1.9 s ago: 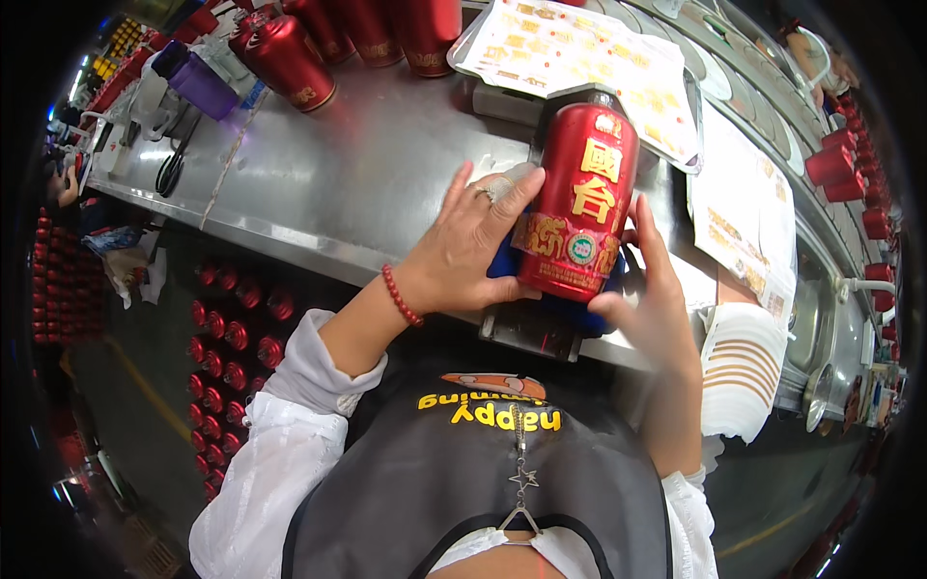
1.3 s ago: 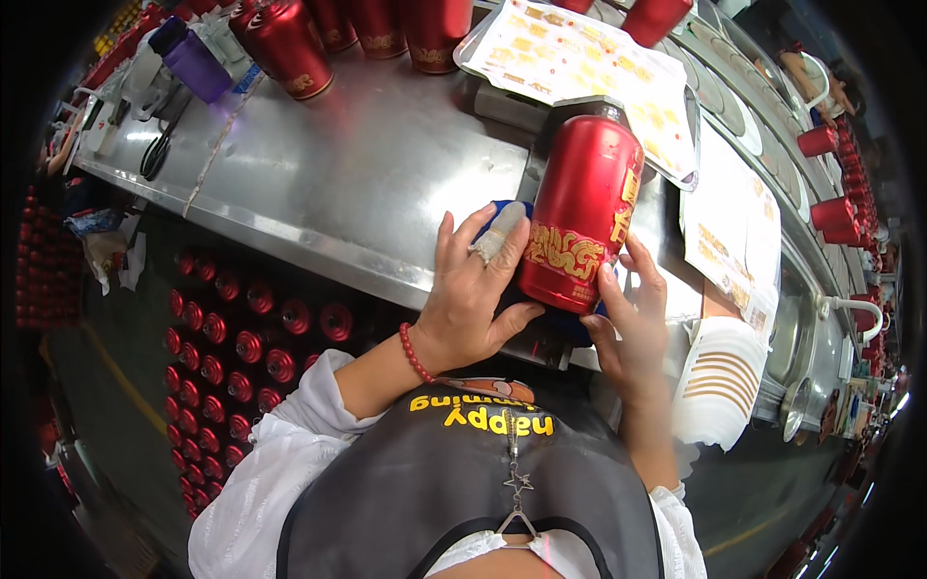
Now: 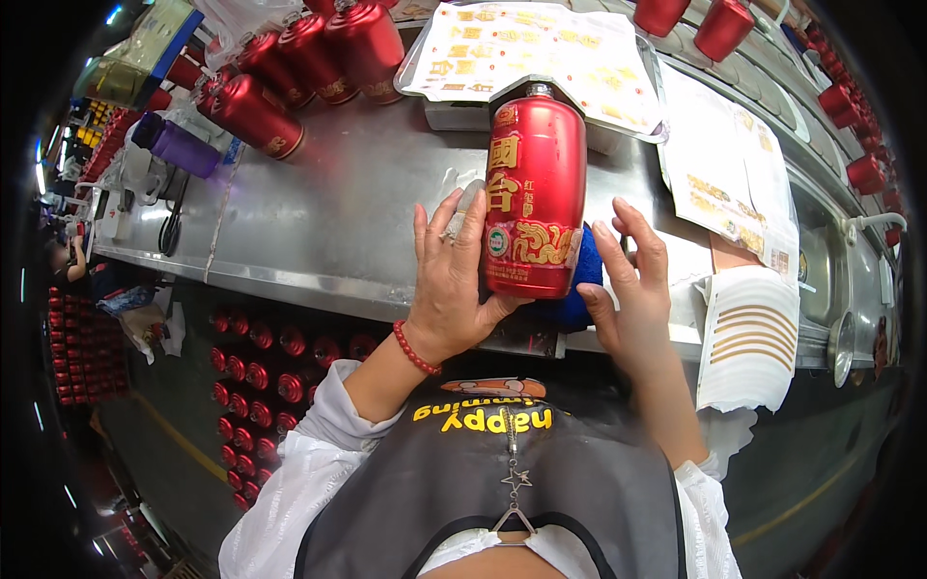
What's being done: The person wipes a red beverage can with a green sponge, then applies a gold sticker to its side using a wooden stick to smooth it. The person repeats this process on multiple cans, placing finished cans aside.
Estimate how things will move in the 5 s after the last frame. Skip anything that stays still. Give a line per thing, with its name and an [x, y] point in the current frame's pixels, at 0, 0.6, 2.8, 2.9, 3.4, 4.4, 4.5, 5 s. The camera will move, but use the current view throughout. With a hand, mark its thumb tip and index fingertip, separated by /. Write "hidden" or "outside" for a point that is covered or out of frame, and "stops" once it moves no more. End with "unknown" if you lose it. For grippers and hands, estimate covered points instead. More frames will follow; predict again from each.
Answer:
green scraper: hidden hidden [623, 220] [538, 311] [631, 251] [577, 257] [575, 260] [587, 252]
right hand: [575, 286]/[588, 227] [578, 261]/[586, 243] [592, 233]/[592, 213] [565, 308]/[546, 286] [635, 239]/[638, 224] [582, 231]/[585, 217] [577, 229]/[581, 212] [596, 227]/[595, 199]

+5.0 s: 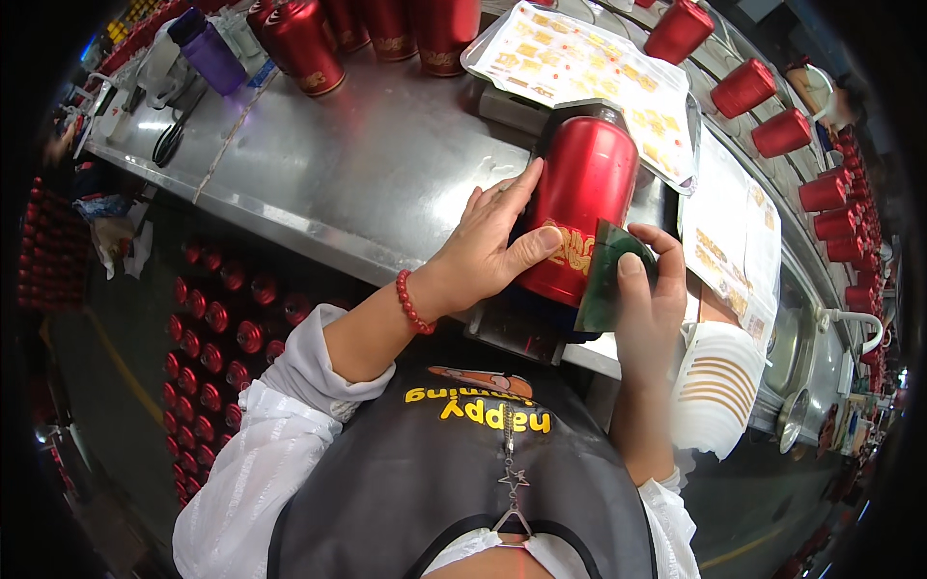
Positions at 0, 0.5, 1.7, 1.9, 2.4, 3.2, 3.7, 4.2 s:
green scraper: [611, 275] [586, 252] [616, 290] [607, 292] hidden hidden hidden hidden
thin gold strip decal: [716, 404] [716, 404] [716, 404] [716, 404] [706, 404] [693, 403] [688, 398] [611, 340]
left hand: [560, 240]/[533, 164] [546, 302]/[539, 179] [550, 305]/[534, 177] [521, 317]/[558, 263] [553, 299]/[587, 309] [638, 414]/[671, 403] [567, 345]/[598, 305] [562, 327]/[564, 244]
right hand: [627, 255]/[630, 230] [596, 218]/[599, 202] [627, 269]/[629, 247] [623, 272]/[621, 254] [729, 359]/[721, 334] [686, 412]/[694, 393] [696, 404]/[698, 407] [622, 336]/[633, 335]

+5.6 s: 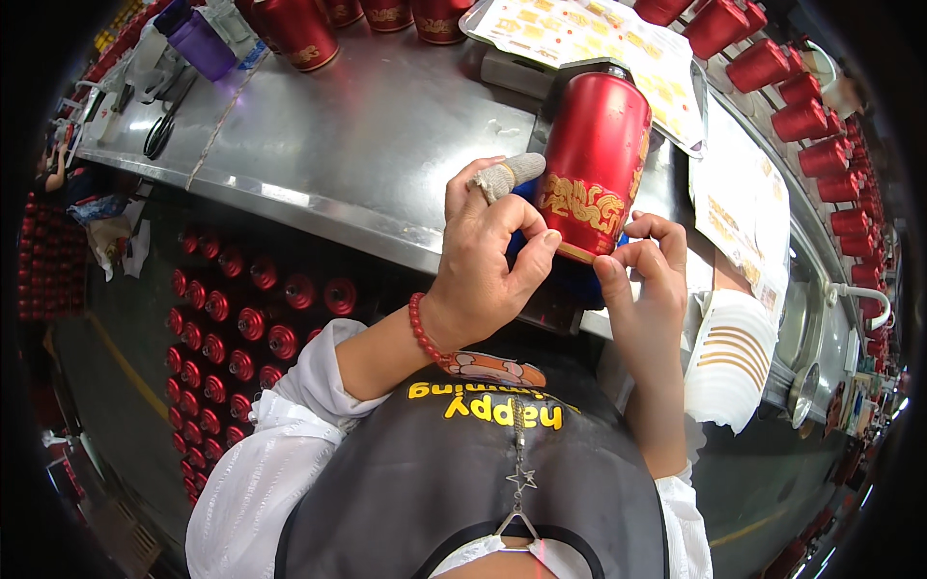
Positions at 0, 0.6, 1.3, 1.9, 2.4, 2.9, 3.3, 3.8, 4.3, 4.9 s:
thin gold strip decal: [577, 252] [569, 245] [574, 257] [602, 265] [622, 271] [627, 273] [640, 280] [621, 269] [641, 280] [643, 281]
left hand: [549, 238]/[534, 232] [541, 233]/[529, 225] [514, 270]/[541, 257] [562, 267]/[613, 249] [529, 278]/[553, 288] [548, 255]/[567, 238] [564, 294]/[577, 299] [529, 272]/[544, 282] [565, 283]/[591, 290] [560, 285]/[584, 287]
right hand: [595, 260]/[614, 266] [590, 253]/[613, 264] [600, 257]/[619, 269] [608, 279]/[623, 276] [632, 277]/[634, 291] [631, 287]/[641, 295] [631, 286]/[642, 295] [629, 283]/[643, 292] [630, 284]/[643, 292] [637, 287]/[651, 297]

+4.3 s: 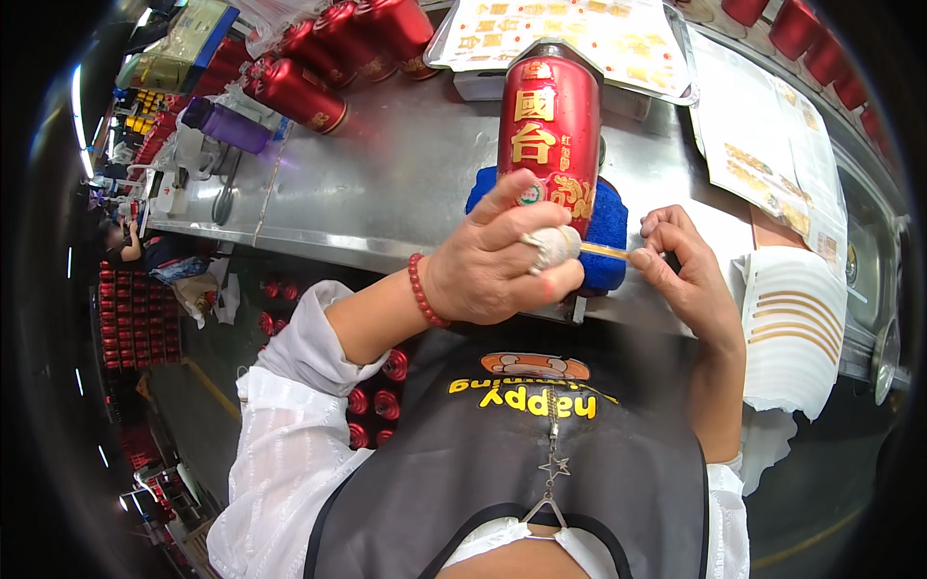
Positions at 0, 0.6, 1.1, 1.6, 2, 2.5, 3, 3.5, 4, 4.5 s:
thin gold strip decal: [598, 250] [604, 252] [575, 247] [605, 252] [580, 247] [568, 245] [586, 247] [545, 240] [537, 241] [558, 244]
left hand: [549, 272]/[571, 273] [546, 274]/[566, 272] [510, 269]/[524, 271] [555, 248]/[590, 232] [521, 267]/[533, 275] [528, 240]/[543, 236] [540, 271]/[551, 277] [521, 246]/[503, 188] [526, 250]/[492, 167] [555, 235]/[494, 138]
right hand: [632, 260]/[654, 266] [641, 262]/[665, 270] [634, 255]/[657, 264] [622, 258]/[645, 263] [622, 258]/[643, 262] [607, 253]/[632, 259] [604, 250]/[625, 253] [596, 245]/[624, 254] [603, 257]/[604, 221] [589, 283]/[579, 233]

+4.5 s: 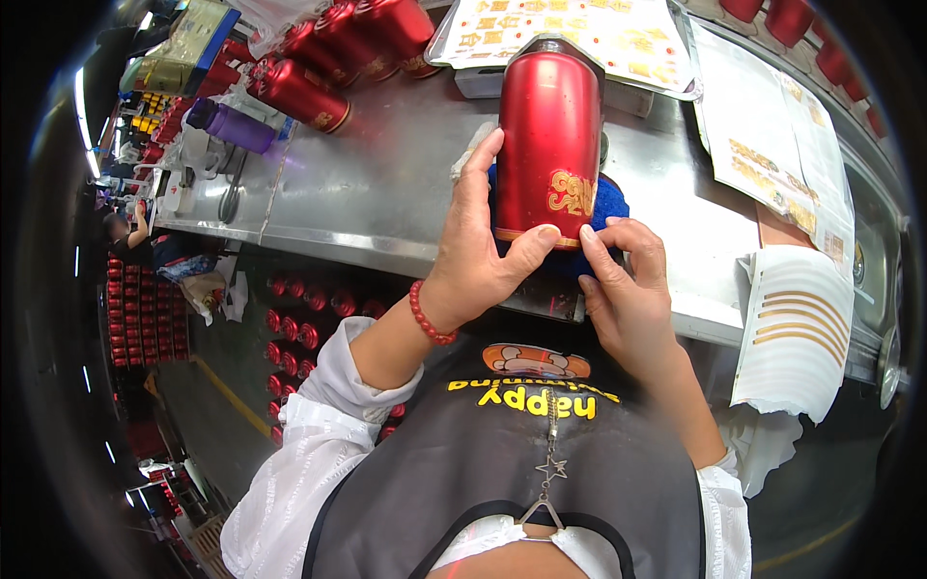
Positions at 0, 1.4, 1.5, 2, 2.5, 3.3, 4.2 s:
thin gold strip decal: [559, 242] [563, 241] [571, 245] [556, 240] [553, 237] hidden [526, 253]
square gold character decal: hidden hidden hidden hidden hidden [827, 248] [851, 220]
left hand: [555, 232]/[495, 135] [517, 267]/[542, 247] [531, 270]/[560, 258] [505, 262]/[525, 253] [502, 268]/[515, 238] [540, 255]/[577, 257] [493, 256]/[469, 186]
right hand: [591, 281]/[580, 231] [592, 279]/[580, 232] [592, 280]/[581, 234] [593, 281]/[583, 231] [600, 278]/[588, 230] [836, 258]/[840, 267] [859, 211]/[862, 214]

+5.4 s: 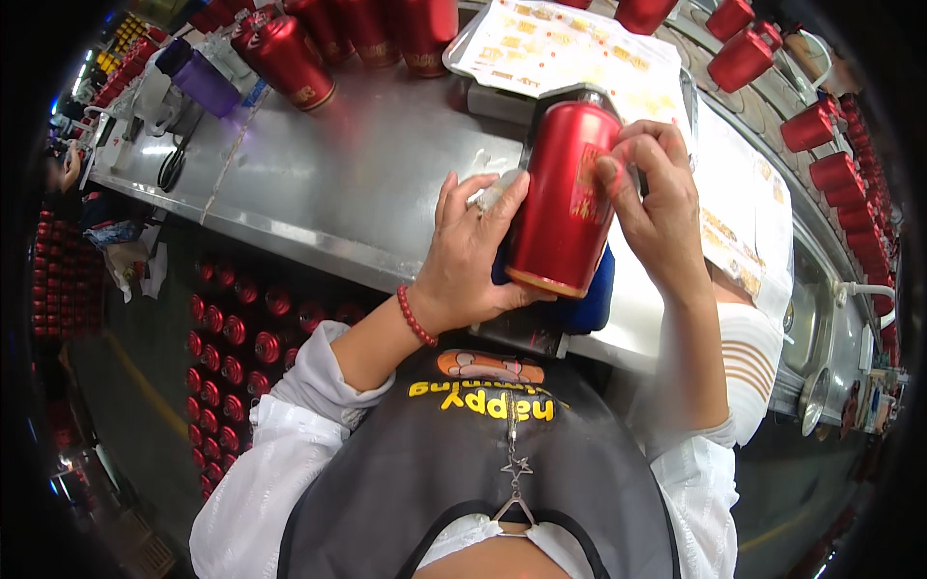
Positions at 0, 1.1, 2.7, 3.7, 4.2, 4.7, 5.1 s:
green scraper: hidden hidden hidden hidden [642, 191] [584, 159] [639, 190]
left hand: [554, 294]/[525, 172] [580, 183]/[541, 112] [570, 151]/[549, 110] [576, 173]/[547, 115] [572, 183]/[536, 114] [542, 309]/[509, 180] [540, 297]/[577, 207]
right hand: [603, 162]/[623, 163] [606, 206]/[612, 160] [586, 243]/[597, 185] [584, 253]/[593, 195] [634, 195]/[643, 170] [589, 167]/[586, 148] [629, 173]/[635, 168]

